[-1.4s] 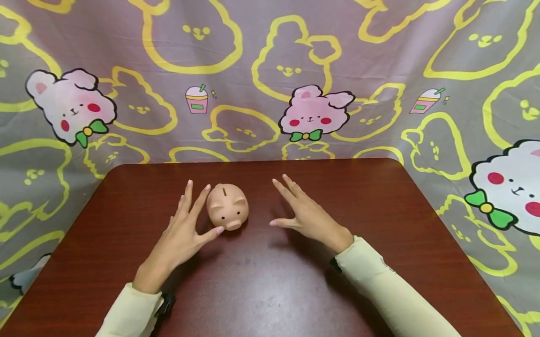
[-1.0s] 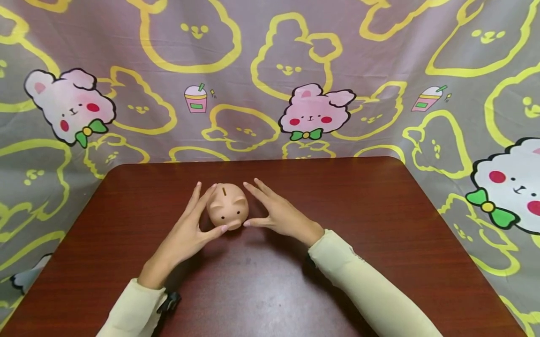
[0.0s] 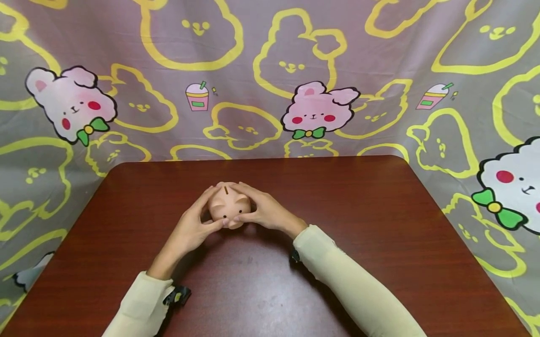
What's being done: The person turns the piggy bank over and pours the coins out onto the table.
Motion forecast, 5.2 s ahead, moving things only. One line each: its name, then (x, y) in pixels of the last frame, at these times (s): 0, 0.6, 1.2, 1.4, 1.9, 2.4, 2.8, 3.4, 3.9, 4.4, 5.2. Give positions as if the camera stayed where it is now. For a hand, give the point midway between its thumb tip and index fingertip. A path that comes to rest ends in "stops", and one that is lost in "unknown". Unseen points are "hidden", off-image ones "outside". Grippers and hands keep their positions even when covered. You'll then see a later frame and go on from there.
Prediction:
pink piggy bank: (229, 205) (234, 204) (241, 202) (240, 202) (238, 202) (243, 201) (247, 196) (254, 198) (252, 200) (246, 199) (252, 199)
round black plug: hidden hidden hidden hidden hidden hidden hidden (255, 214) (254, 213) (248, 208) (252, 202)
left hand: (224, 204) (230, 205) (236, 203) (236, 202) (232, 197) (232, 192) (239, 191) (251, 203) (248, 200) (242, 195) (249, 200)
right hand: (230, 202) (236, 200) (242, 195) (243, 194) (244, 197) (247, 203) (250, 197) (257, 186) (256, 187) (252, 207) (258, 202)

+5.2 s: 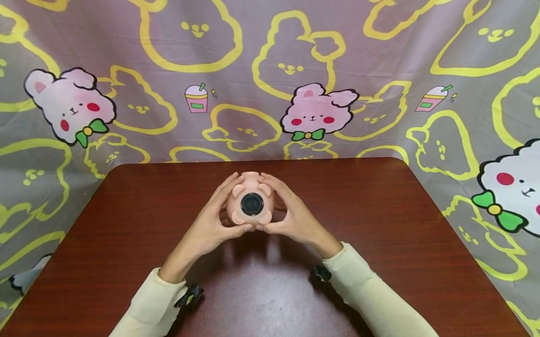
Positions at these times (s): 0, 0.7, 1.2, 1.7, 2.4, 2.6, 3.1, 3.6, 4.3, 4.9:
round black plug: (251, 203) (251, 202) (253, 202) (255, 201) (258, 202) (259, 202) (260, 203) (259, 204) (261, 203) (295, 192)
right hand: (257, 204) (257, 202) (254, 202) (253, 205) (255, 203) (258, 204) (260, 206) (260, 206) (263, 203) (296, 192)

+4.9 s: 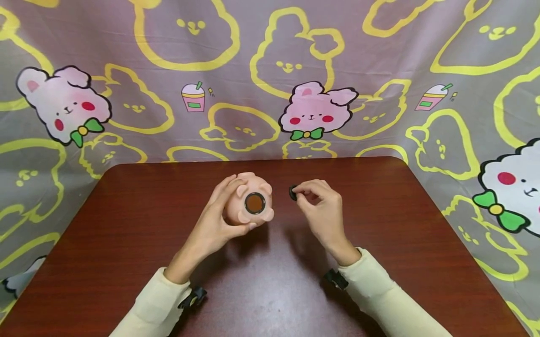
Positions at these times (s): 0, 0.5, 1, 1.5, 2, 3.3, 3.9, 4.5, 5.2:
pink piggy bank: (250, 200) (247, 200) (247, 200) (246, 200) (247, 200) (255, 202) (259, 205) (263, 204) (263, 207)
round black plug: (294, 193) (334, 195) (360, 202) (366, 211) stops
right hand: (295, 192) (337, 194) (362, 202) (368, 209) (368, 211) (290, 193) (270, 202) (271, 202) (269, 213)

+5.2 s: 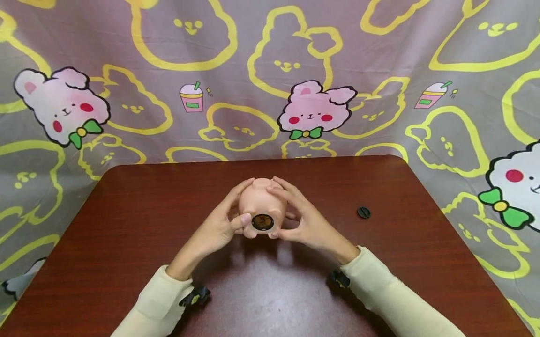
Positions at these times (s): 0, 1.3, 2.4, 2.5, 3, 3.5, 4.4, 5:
pink piggy bank: (262, 207) (261, 204) (264, 204) (264, 204) (261, 209) (263, 209) (270, 203) (271, 198)
left hand: (253, 198) (261, 208) (257, 202) (258, 201) (256, 198) (262, 203) (268, 197) (266, 207)
right hand: (268, 212) (272, 195) (268, 205) (268, 204) (265, 211) (267, 202) (273, 194) (274, 203)

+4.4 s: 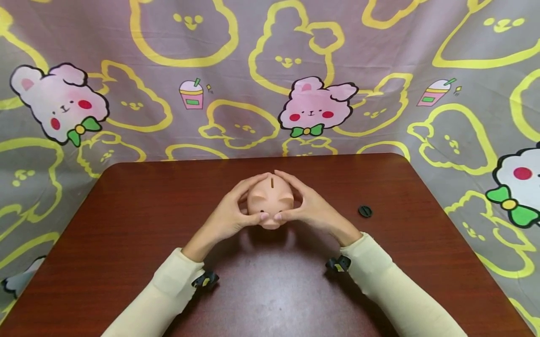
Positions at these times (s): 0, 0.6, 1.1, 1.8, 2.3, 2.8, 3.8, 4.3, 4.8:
pink piggy bank: (271, 201) (272, 197) (274, 198) (273, 192) (273, 193) (275, 194) (277, 196) (279, 194) (279, 190)
left hand: (268, 195) (267, 206) (269, 205) (266, 181) (268, 182) (270, 199) (270, 196) (273, 183) (269, 185)
right hand: (273, 193) (275, 202) (277, 202) (281, 182) (282, 184) (281, 197) (286, 194) (291, 187) (290, 182)

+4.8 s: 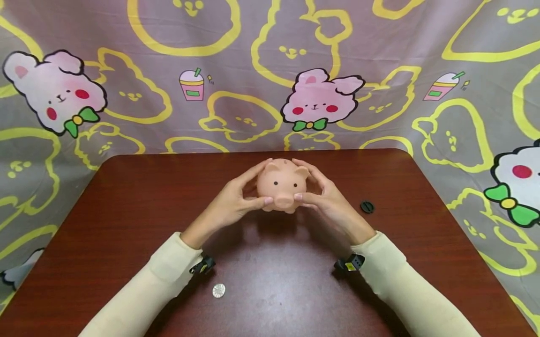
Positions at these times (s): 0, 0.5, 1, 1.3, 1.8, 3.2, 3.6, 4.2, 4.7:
left hand: (271, 180) (267, 181) (267, 181) (270, 172) (273, 173) (270, 180) (273, 171) stops
right hand: (293, 177) (283, 180) (285, 177) (294, 172) (293, 177) (283, 181) (291, 170) (292, 170) (288, 171)

